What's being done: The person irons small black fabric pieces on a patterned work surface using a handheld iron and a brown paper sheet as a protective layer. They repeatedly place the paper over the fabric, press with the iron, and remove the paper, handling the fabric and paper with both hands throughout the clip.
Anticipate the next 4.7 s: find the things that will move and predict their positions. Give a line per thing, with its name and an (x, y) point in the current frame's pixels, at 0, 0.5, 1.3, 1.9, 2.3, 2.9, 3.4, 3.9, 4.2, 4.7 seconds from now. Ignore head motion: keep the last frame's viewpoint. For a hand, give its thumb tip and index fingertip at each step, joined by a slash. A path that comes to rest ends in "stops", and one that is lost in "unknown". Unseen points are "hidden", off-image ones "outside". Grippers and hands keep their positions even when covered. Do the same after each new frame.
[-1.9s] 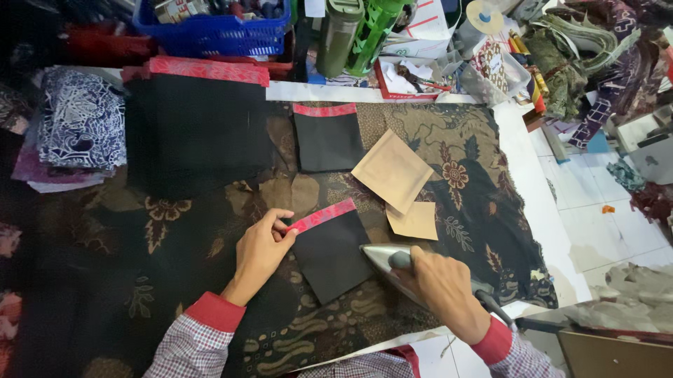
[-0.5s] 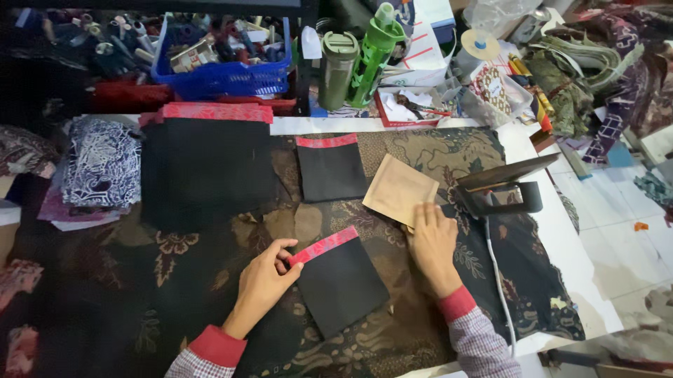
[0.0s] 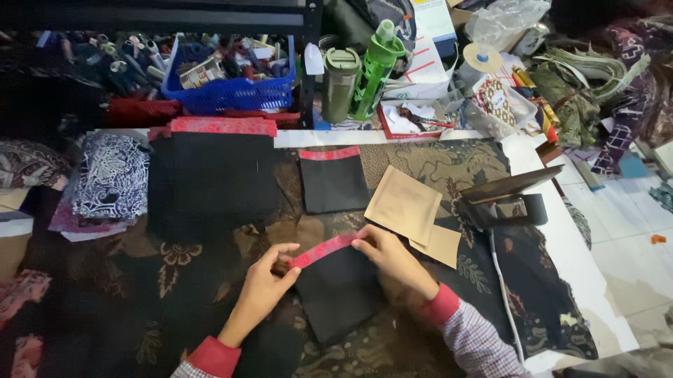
black fabric piece with red trim: (339, 289) (338, 180) (335, 187) (332, 175) stops
black fabric piece with red trim: (219, 171) (219, 171) (219, 171) (219, 171) (219, 171) (219, 171) (219, 171) (219, 171) (231, 161) (239, 162)
large brown paper sheet: (403, 205) (403, 205) (403, 205) (403, 205) (403, 205) (403, 205) (403, 205) (403, 205) (403, 205) (412, 195)
left hand: (300, 268)/(297, 244) (306, 150)/(301, 143) (302, 150)/(301, 143) (326, 203)/(323, 185) (316, 188)/(315, 182) (303, 190)/(293, 191) (308, 201)/(298, 204) (229, 118)/(231, 106) (226, 117)/(229, 112) (229, 117)/(230, 111)
right hand: (352, 243)/(356, 242) (365, 147)/(363, 154) (360, 149)/(365, 155) (358, 195)/(360, 185) (365, 187)/(365, 179) (369, 193)/(360, 181) (333, 228)/(332, 187) (383, 231)/(385, 197) (420, 231)/(421, 210) (403, 232)/(409, 218)

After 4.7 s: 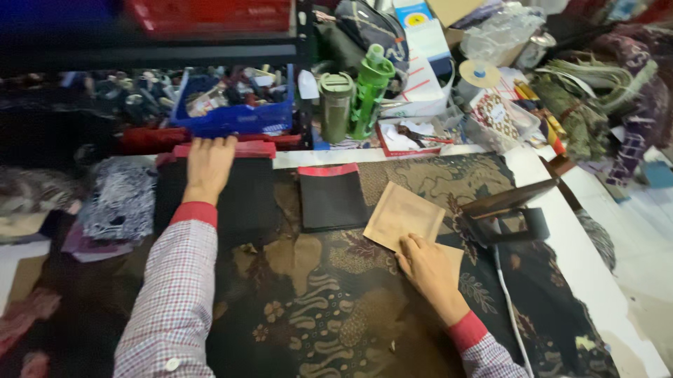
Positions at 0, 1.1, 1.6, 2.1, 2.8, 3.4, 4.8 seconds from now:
black fabric piece with red trim: (237, 189) (355, 312) (347, 277) stops
large brown paper sheet: (405, 218) (409, 287) (355, 332) (348, 334) (351, 325) (351, 325) (353, 313)
left hand: (226, 148)/(228, 142) (355, 372)/(357, 366) (327, 350)/(323, 299) (330, 372)/(319, 295) (332, 375)/(318, 294) (333, 376)/(320, 295) (373, 361)/(396, 326)
right hand: (398, 256)/(404, 241) (441, 320)/(427, 297) (385, 371)/(367, 350) (384, 374)/(373, 351) (390, 368)/(385, 335) (390, 367)/(385, 334) (476, 301)/(509, 286)

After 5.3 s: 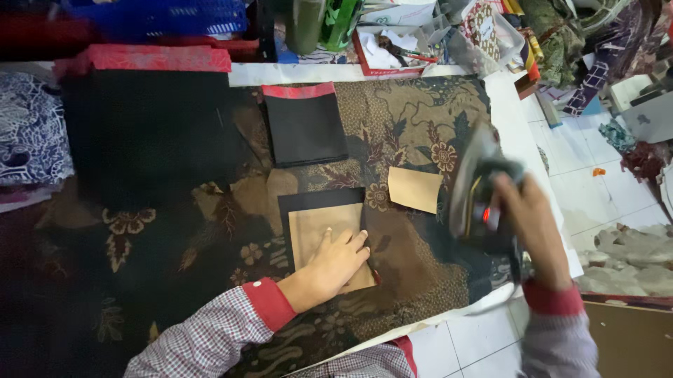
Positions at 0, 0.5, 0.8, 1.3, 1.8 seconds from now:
clothes iron: (484, 194) (392, 277) (386, 254) (380, 256) (470, 229)
left hand: (344, 283)/(365, 249) (344, 283)/(361, 249) (339, 272)/(355, 244) (334, 273)/(356, 226) (337, 254)/(358, 230)
right hand: (501, 181)/(500, 192) (401, 270)/(423, 269) (391, 239)/(414, 241) (385, 239)/(408, 240) (481, 229)/(492, 223)

